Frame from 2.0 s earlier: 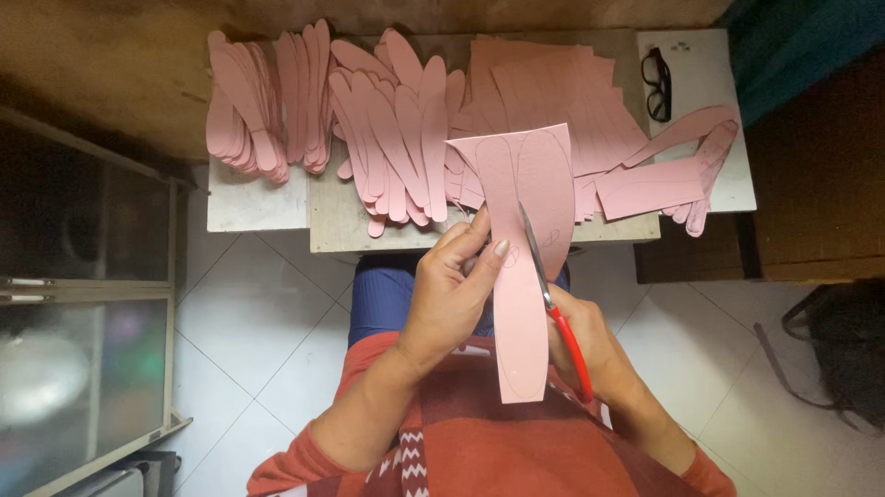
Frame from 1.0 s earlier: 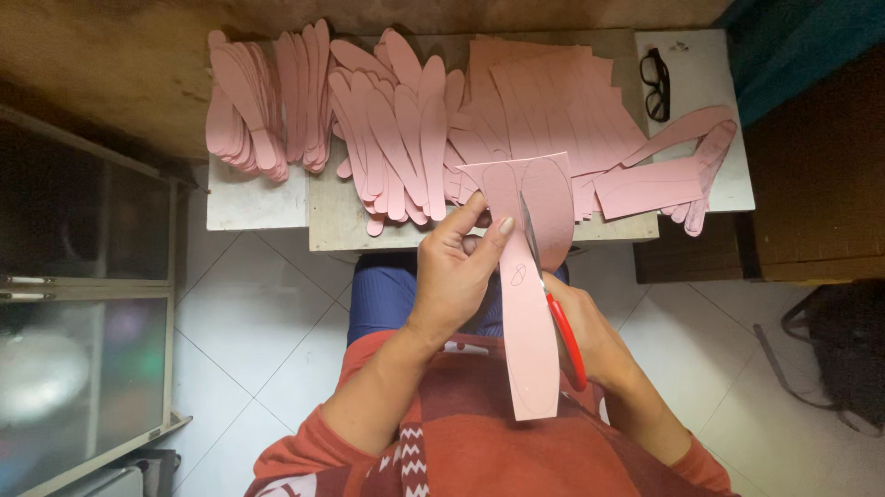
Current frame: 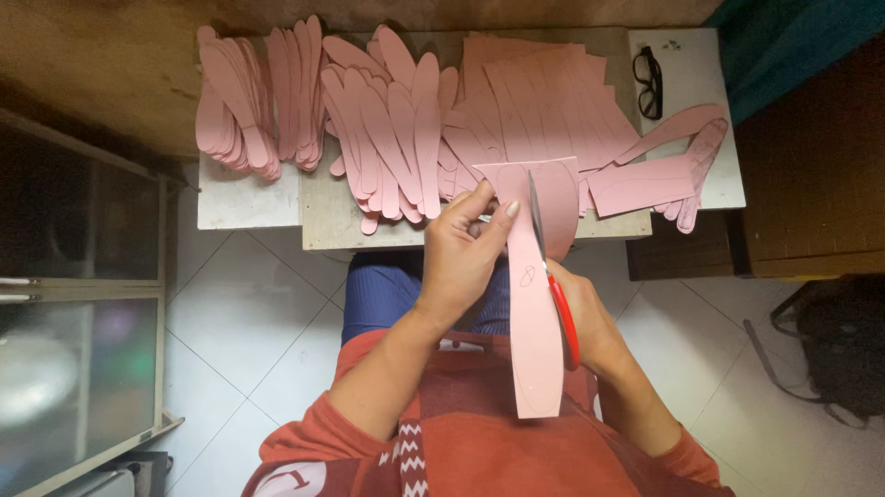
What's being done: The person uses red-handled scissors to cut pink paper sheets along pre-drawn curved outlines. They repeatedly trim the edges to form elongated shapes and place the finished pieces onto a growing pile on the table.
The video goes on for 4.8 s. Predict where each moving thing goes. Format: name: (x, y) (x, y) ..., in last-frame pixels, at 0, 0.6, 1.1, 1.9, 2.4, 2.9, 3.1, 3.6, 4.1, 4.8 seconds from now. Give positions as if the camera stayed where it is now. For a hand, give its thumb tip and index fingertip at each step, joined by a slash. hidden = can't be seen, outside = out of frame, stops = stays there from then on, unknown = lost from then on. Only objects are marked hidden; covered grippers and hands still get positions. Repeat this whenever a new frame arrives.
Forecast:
red-handled scissors: (549, 272) (549, 268) (542, 182) (536, 226) (515, 270) (529, 255) (524, 257) (525, 254) (527, 261) (536, 287)
pink paper insole piece: (530, 286) (530, 286) (527, 212) (478, 273) (470, 306) (476, 306) (473, 307) (474, 305) (444, 305) (422, 323)
pink paper strip with traced outline: (557, 211) (557, 210) (556, 143) (484, 156) stops
left hand: (513, 206)/(507, 193) (515, 208)/(514, 196) (521, 141)/(526, 127) (504, 195)/(518, 175) (488, 227)/(494, 197) (503, 228)/(503, 193) (499, 230)/(499, 196) (496, 229)/(498, 196) (485, 227)/(497, 206) (486, 262)/(504, 231)
right hand: (521, 295)/(523, 276) (524, 296)/(517, 265) (522, 207)/(512, 183) (526, 241)/(507, 235) (498, 294)/(490, 242) (523, 280)/(502, 253) (521, 280)/(495, 248) (524, 277)/(491, 252) (527, 286)/(507, 285) (533, 316)/(527, 312)

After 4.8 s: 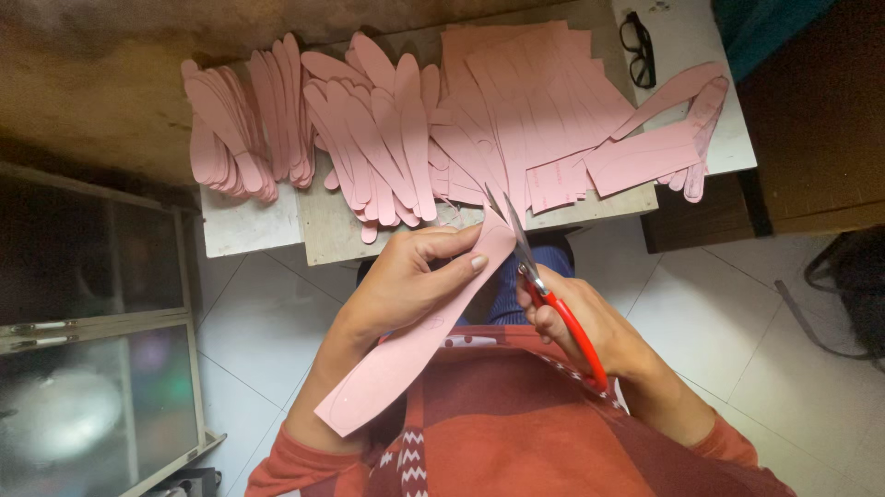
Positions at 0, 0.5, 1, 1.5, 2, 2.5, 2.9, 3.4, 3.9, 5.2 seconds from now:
red-handled scissors: (535, 280) (545, 290) (540, 257) (549, 259) (541, 269) (540, 269) (540, 271) (540, 286) (540, 288) (572, 254)
pink paper insole piece: (425, 329) (410, 313) (405, 229) (405, 227) (391, 162) (411, 145) (418, 146) (436, 140) (437, 140) (488, 169)
left hand: (481, 261)/(497, 227) (466, 243)/(495, 231) (508, 219)/(509, 182) (511, 231)/(525, 208) (494, 218)/(476, 180) (503, 224)/(478, 175) (501, 229)/(474, 173) (492, 231)/(476, 182) (487, 232)/(475, 197) (511, 245)/(496, 207)
right hand: (533, 311)/(531, 305) (555, 318)/(564, 333) (538, 286)/(518, 285) (558, 300)/(511, 258) (549, 297)/(525, 304) (558, 313)/(499, 274) (557, 314)/(512, 292) (539, 321)/(537, 319) (534, 307)/(553, 326) (542, 283)/(538, 282)

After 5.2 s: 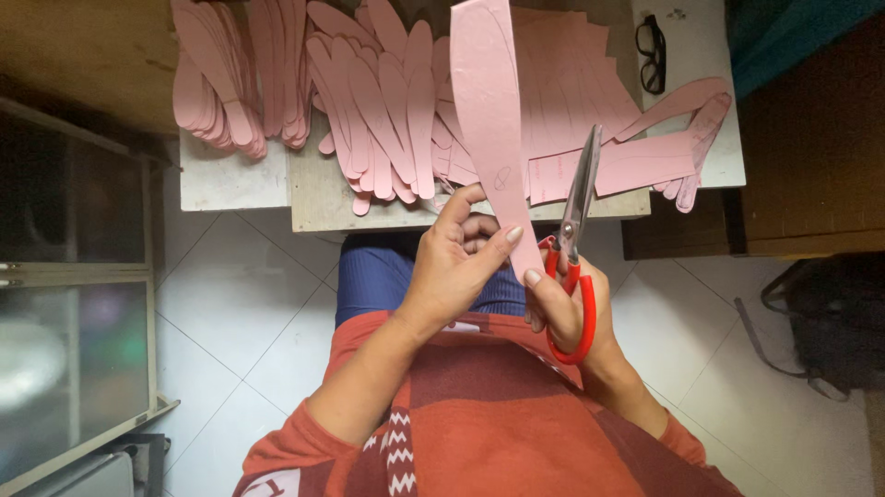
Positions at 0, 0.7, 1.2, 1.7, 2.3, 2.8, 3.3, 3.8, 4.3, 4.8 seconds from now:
red-handled scissors: (570, 248) (522, 273) (526, 280) (527, 274) (542, 265) (540, 255) (544, 244) (552, 231) (549, 235) (552, 245)
pink paper insole piece: (498, 152) (490, 274) (498, 275) (497, 270) (517, 290) (508, 286) (494, 284) (493, 280) (472, 283) (456, 290)
left hand: (513, 232)/(502, 192) (489, 215)/(471, 161) (496, 220)/(478, 165) (486, 209)/(471, 160) (514, 219)/(506, 176) (508, 217)/(501, 172) (511, 219)/(505, 171) (519, 216)/(520, 170) (512, 217)/(518, 167) (508, 232)/(522, 193)
right hand: (537, 274)/(532, 273) (513, 307)/(492, 274) (501, 310)/(493, 275) (506, 291)/(502, 285) (523, 273)/(511, 234) (527, 270)/(521, 276) (536, 257)/(516, 268) (548, 255)/(519, 245) (543, 251)/(530, 267) (550, 269)/(521, 249)

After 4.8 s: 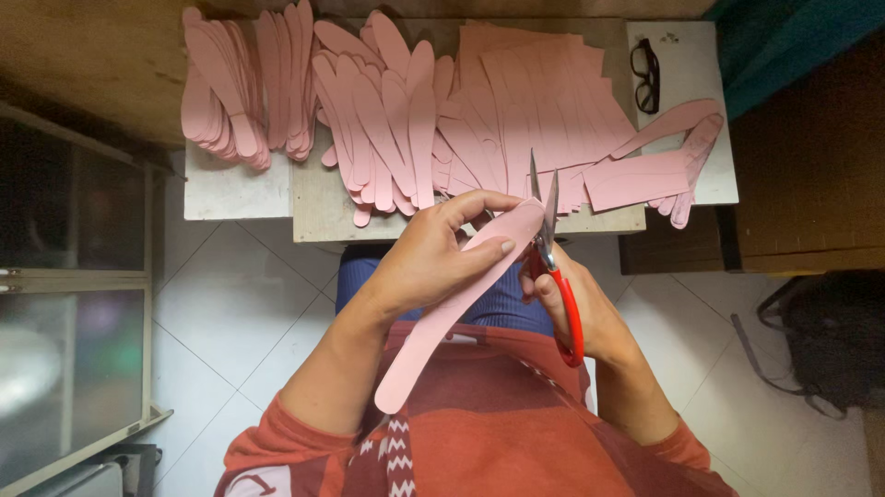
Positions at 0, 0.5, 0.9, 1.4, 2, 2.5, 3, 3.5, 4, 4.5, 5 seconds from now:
red-handled scissors: (548, 258) (545, 276) (548, 233) (544, 249) (526, 268) (528, 269) (529, 274) (528, 266) (516, 278) (522, 271) (537, 267)
pink paper insole piece: (454, 301) (422, 296) (427, 202) (417, 210) (398, 157) (414, 153) (418, 146) (413, 140) (417, 142) (417, 143) (379, 102)
left hand: (506, 245)/(519, 207) (478, 257)/(496, 224) (517, 219)/(526, 198) (503, 216)/(517, 216) (475, 204)/(474, 196) (495, 220)/(481, 202) (492, 218)/(479, 198) (479, 214)/(469, 192) (477, 216)/(470, 192) (480, 214)/(471, 190) (471, 136)/(434, 90)
right hand: (546, 282)/(518, 262) (537, 292)/(542, 308) (550, 254)/(516, 275) (552, 279)/(506, 264) (532, 287)/(518, 311) (527, 295)/(497, 276) (523, 287)/(522, 310) (528, 279)/(516, 304) (518, 294)/(510, 314) (518, 281)/(521, 313) (530, 280)/(525, 307)

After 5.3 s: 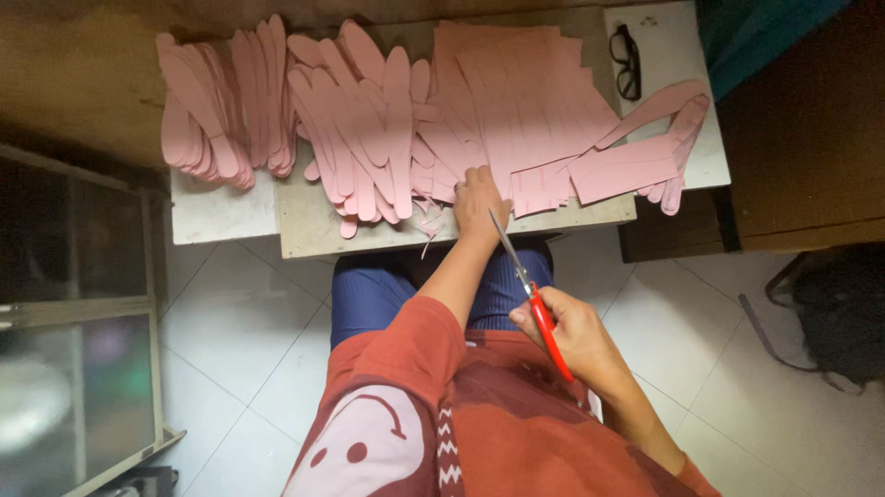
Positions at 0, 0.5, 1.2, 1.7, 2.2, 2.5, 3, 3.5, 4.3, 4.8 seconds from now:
red-handled scissors: (530, 289) (524, 281) (538, 253) (537, 268) (520, 276) (516, 280) (516, 278) (523, 272) (533, 268) (539, 265)
pink paper strip with traced outline: (458, 152) (525, 147) (498, 147) (490, 208) (476, 278) (459, 288) (444, 291) (438, 299) hidden hidden
left hand: (514, 200)/(488, 165) (495, 177)/(486, 164) (491, 213)/(473, 174) (456, 169)/(442, 139) (471, 217)/(461, 177) (468, 220)/(458, 181) (466, 219)/(456, 179) (478, 216)/(476, 190) (488, 222)/(492, 199) (501, 241)/(507, 217)
right hand: (517, 315)/(531, 315) (514, 303)/(527, 321) (513, 270)/(512, 278) (514, 297)/(518, 304) (520, 311)/(491, 268) (511, 311)/(493, 283) (504, 292)/(503, 297) (509, 280)/(503, 292) (524, 283)/(526, 299) (529, 285)/(513, 240)

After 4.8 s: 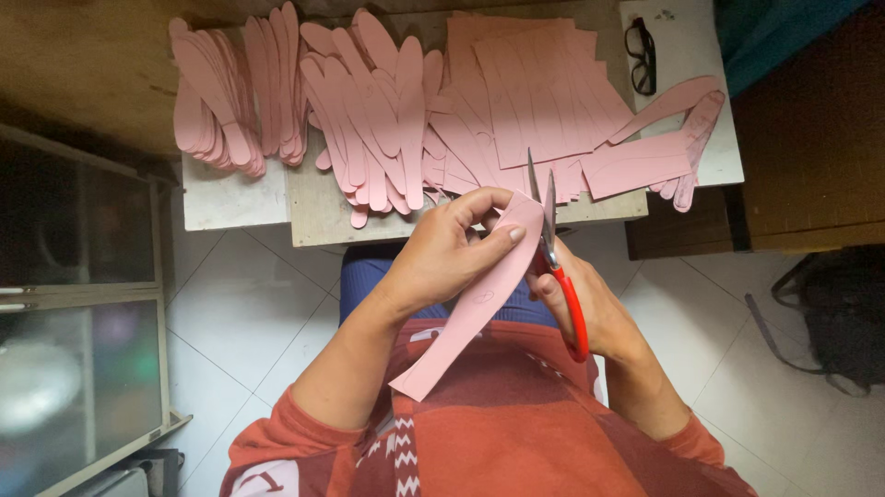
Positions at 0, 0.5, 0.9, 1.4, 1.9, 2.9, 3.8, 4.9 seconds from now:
red-handled scissors: (552, 258) (555, 270) (566, 238) (614, 198) (524, 259) (531, 279) (534, 284) (535, 290)
pink paper strip with traced outline: (477, 301) (459, 305) (458, 290) (467, 257) (394, 240) (378, 190) (405, 168) (437, 157)
left hand: (514, 234)/(520, 210) (510, 245)/(520, 223) (499, 225)/(507, 202) (522, 280)/(531, 198) (472, 220)/(489, 190) (472, 219)/(478, 201) (499, 232)/(507, 223) (495, 231)/(486, 212)
right hand: (542, 278)/(525, 233) (555, 292)/(549, 299) (572, 253)/(540, 279) (563, 207)/(551, 231) (534, 304)/(491, 271) (526, 303)/(534, 312) (524, 310)/(528, 312) (522, 304)/(526, 311)

